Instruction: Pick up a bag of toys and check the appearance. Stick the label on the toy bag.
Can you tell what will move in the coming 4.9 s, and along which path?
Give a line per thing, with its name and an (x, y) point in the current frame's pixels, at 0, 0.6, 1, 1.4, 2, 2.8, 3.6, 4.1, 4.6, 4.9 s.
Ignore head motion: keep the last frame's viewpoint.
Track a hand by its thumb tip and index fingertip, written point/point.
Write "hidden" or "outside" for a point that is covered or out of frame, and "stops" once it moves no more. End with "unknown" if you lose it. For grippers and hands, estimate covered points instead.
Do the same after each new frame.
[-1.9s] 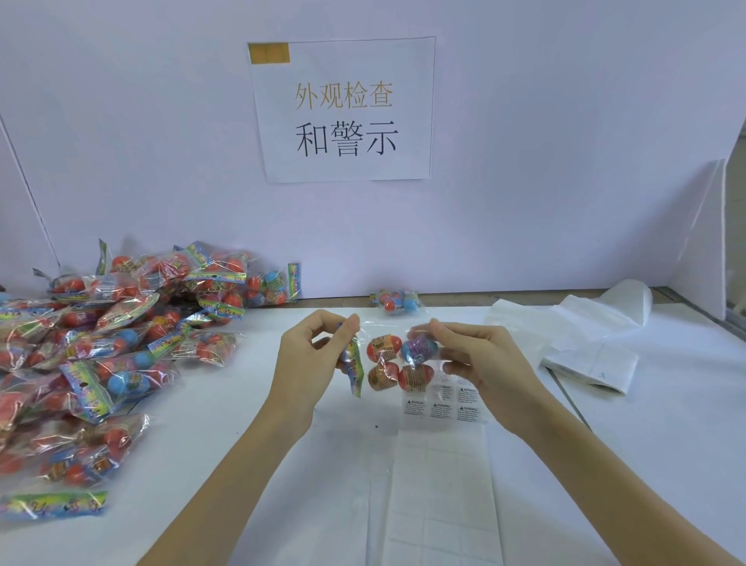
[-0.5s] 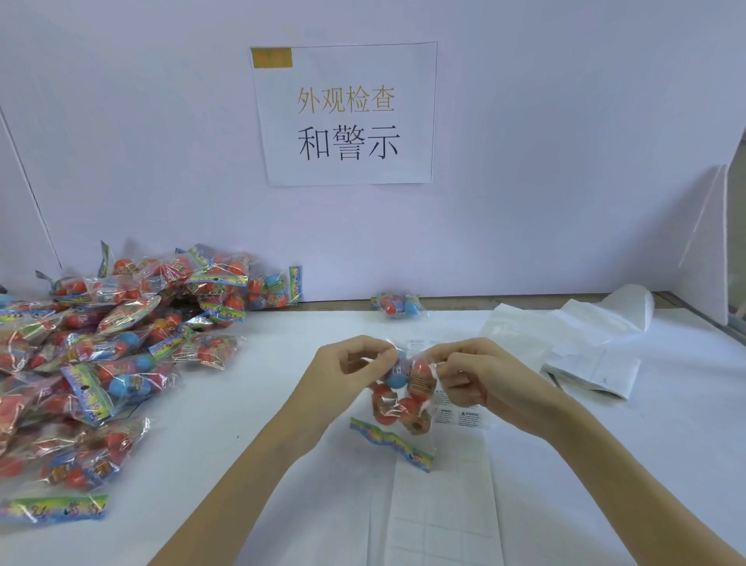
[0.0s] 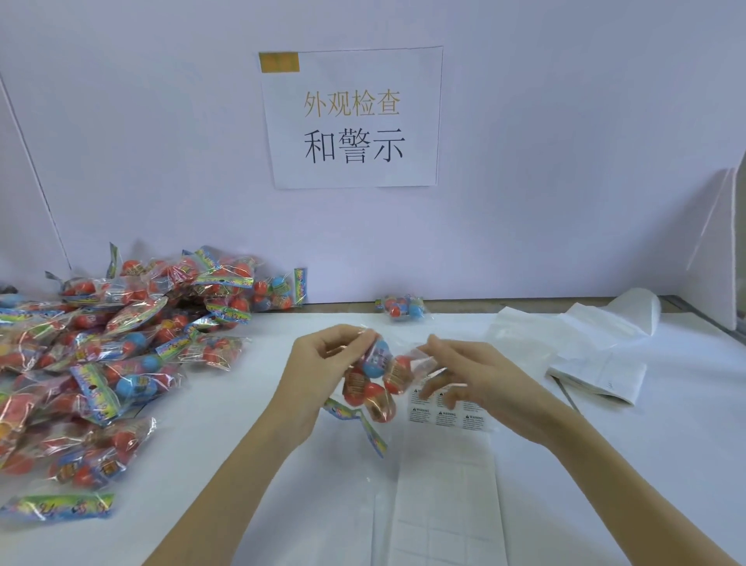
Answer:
clear bag of red and blue toy eggs: (373, 387) (391, 359) (389, 347) (361, 343) (349, 324) (380, 340) (383, 350) (330, 316) (386, 328) (389, 328)
long white strip of warning labels: (449, 410) (449, 410) (449, 410) (438, 379) (422, 372) (435, 403) (435, 406) (429, 388) stops
small white warning sticker: hidden hidden hidden hidden (385, 322) (407, 352) (408, 359) (429, 328) (403, 351) (407, 349)
left hand: (371, 336)/(377, 340) (379, 358)/(375, 320) (382, 340)/(362, 293) (355, 347)/(381, 340) (387, 342)/(376, 319) (388, 349)/(398, 358) (396, 372)/(401, 373) (339, 321)/(336, 286) (383, 354)/(396, 307) (394, 351)/(397, 305)
right hand: (427, 339)/(407, 363) (410, 364)/(408, 378) (426, 335)/(408, 366) (447, 364)/(466, 322) (444, 374)/(422, 333) (426, 352)/(420, 342) (420, 364)/(423, 364) (439, 330)/(440, 327) (414, 345)/(420, 321) (416, 344)/(423, 328)

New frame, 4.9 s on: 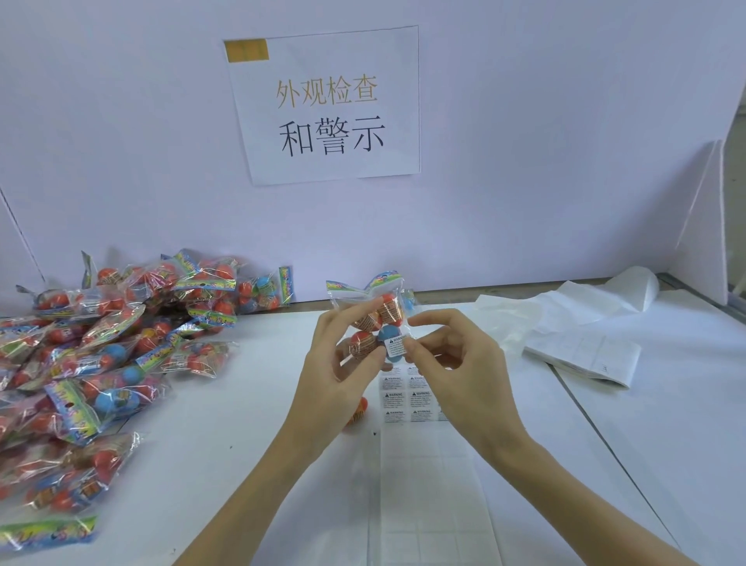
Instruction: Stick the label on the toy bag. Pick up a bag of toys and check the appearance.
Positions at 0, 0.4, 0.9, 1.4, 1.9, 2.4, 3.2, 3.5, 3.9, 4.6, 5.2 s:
clear bag of red and blue toy eggs: (375, 326) (374, 329) (382, 330) (389, 335) hidden hidden hidden hidden hidden hidden hidden
clear bag of red toy eggs: (200, 357) (200, 357) (200, 357) (200, 357) (197, 352) (349, 325) (409, 367) (406, 387) (396, 369) (410, 335) (398, 369)
left hand: (383, 348)/(382, 301) (393, 350)/(384, 316) (394, 344)/(360, 283) (393, 345)/(366, 286) (250, 365)/(216, 343) (329, 322)/(339, 317) (370, 339)/(389, 336) (370, 338)/(386, 342) (352, 323)/(365, 328) (384, 347)/(377, 325) (381, 340)/(387, 350)
right hand: (405, 340)/(410, 324) (397, 345)/(407, 324) (398, 335)/(392, 337) (398, 339)/(388, 351) (537, 241)/(456, 258) (430, 312)/(417, 307) (426, 315)/(407, 330) (397, 357)/(396, 353) (418, 321)/(404, 338) (446, 321)/(447, 319) (423, 333)/(416, 343)

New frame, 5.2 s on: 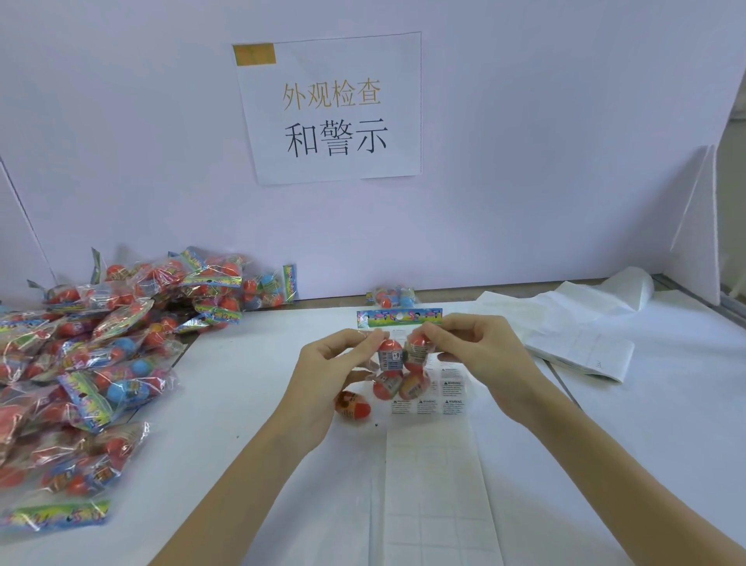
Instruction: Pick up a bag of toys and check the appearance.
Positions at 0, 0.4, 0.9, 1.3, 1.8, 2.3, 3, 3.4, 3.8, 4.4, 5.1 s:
clear bag of red toy eggs: (400, 359) (408, 346) (397, 369) (380, 342) (393, 315) (424, 393) (407, 335) (388, 374) (381, 359) (379, 337) (342, 333)
long white strip of warning labels: (430, 392) (430, 392) (430, 392) (430, 392) (430, 392) (430, 392) (430, 392) (430, 392) (430, 392) (430, 392) (421, 372)
left hand: (383, 334)/(389, 344) (372, 328)/(383, 332) (376, 329)/(377, 337) (346, 309)/(355, 318) (368, 328)/(360, 316) (382, 340)/(391, 339) (382, 340)/(384, 331) (374, 328)/(379, 329) (354, 318)/(362, 324) (342, 307)/(341, 307) (321, 323)/(338, 295)
right hand: (423, 328)/(417, 338) (404, 344)/(406, 343) (423, 329)/(411, 370) (408, 349)/(397, 349) (426, 336)/(415, 332) (444, 345)/(412, 331) (434, 312)/(410, 330) (404, 347)/(395, 355) (416, 337)/(391, 341) (398, 370)/(391, 367) (435, 355)/(444, 317)

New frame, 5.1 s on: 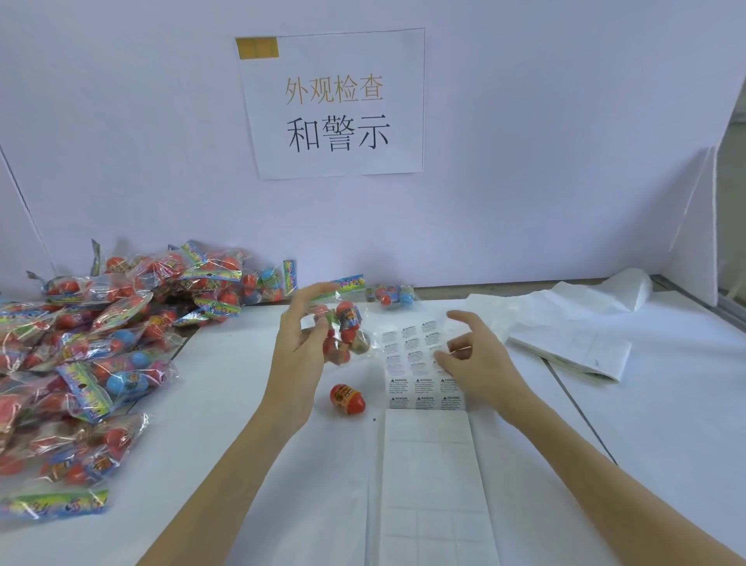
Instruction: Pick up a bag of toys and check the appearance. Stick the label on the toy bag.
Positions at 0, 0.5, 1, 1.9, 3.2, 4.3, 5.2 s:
clear bag of red toy eggs: (342, 327) (346, 317) (354, 322) (361, 325) (326, 291) (394, 323) (374, 313)
long white strip of warning labels: (420, 366) (397, 361) (404, 369) (401, 372) (395, 372) (400, 380) (400, 380)
small white warning sticker: hidden (403, 315) (417, 326) (417, 326) (404, 324) (427, 292) (399, 343)
left hand: (320, 318)/(338, 290) (378, 331)/(365, 328) (384, 335)/(381, 326) (378, 326)/(385, 332) (340, 306)/(337, 275) (391, 342)/(376, 315) (392, 339)/(389, 314)
right hand: (434, 351)/(443, 314) (420, 345)/(403, 298) (415, 332)/(408, 318) (426, 329)/(412, 319) (416, 323)/(414, 289) (431, 301)/(428, 268) (410, 339)/(414, 297)

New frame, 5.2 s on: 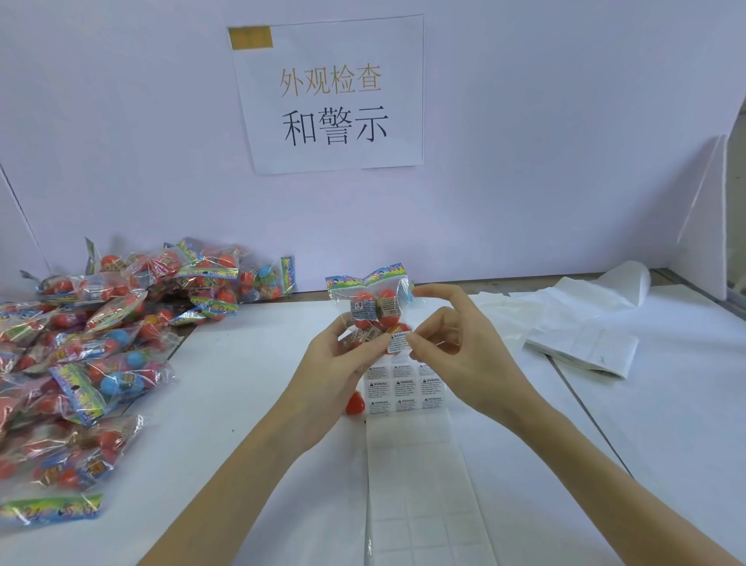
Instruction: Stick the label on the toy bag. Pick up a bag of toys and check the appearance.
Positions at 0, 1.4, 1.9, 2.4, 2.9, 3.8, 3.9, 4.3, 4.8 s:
clear bag of red and pink toy eggs: (219, 258) (210, 261) (396, 312) (405, 360) (397, 351) (392, 336) (390, 330) (416, 377) (399, 372)
left hand: (391, 337)/(388, 312) (239, 296)/(219, 277) (365, 312)/(367, 300) (387, 328)/(387, 329) (382, 316)/(384, 322) (368, 316)/(381, 313) (361, 314)/(378, 312) (390, 329)/(393, 327) (379, 323)/(384, 329)
right hand: (410, 337)/(414, 294) (478, 274)/(438, 278) (447, 286)/(421, 283) (418, 323)/(402, 327) (422, 310)/(399, 320) (414, 332)/(405, 333) (415, 328)/(402, 326) (408, 329)/(402, 357) (431, 311)/(406, 343)

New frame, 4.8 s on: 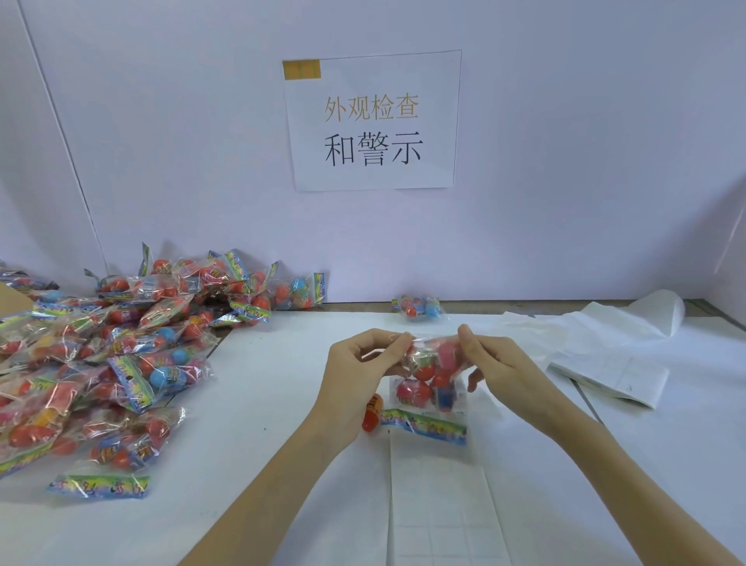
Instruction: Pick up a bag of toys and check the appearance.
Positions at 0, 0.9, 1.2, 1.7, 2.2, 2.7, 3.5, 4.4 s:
clear bag of red and pink toy eggs: (429, 383) (432, 359) (436, 342) (432, 337) (437, 367) (444, 342) (418, 368) (360, 332)
left hand: (409, 337)/(412, 343) (398, 332)/(395, 340) (412, 346)/(409, 342) (397, 336)/(387, 319) (402, 346)/(399, 360) (408, 343)/(403, 364) (392, 332)/(404, 340) (355, 324)/(329, 276)
right hand: (459, 328)/(432, 357) (460, 326)/(438, 354) (468, 319)/(454, 342) (462, 338)/(448, 329) (457, 329)/(440, 334) (450, 336)/(449, 333) (442, 346)/(439, 356) (455, 343)/(440, 334)

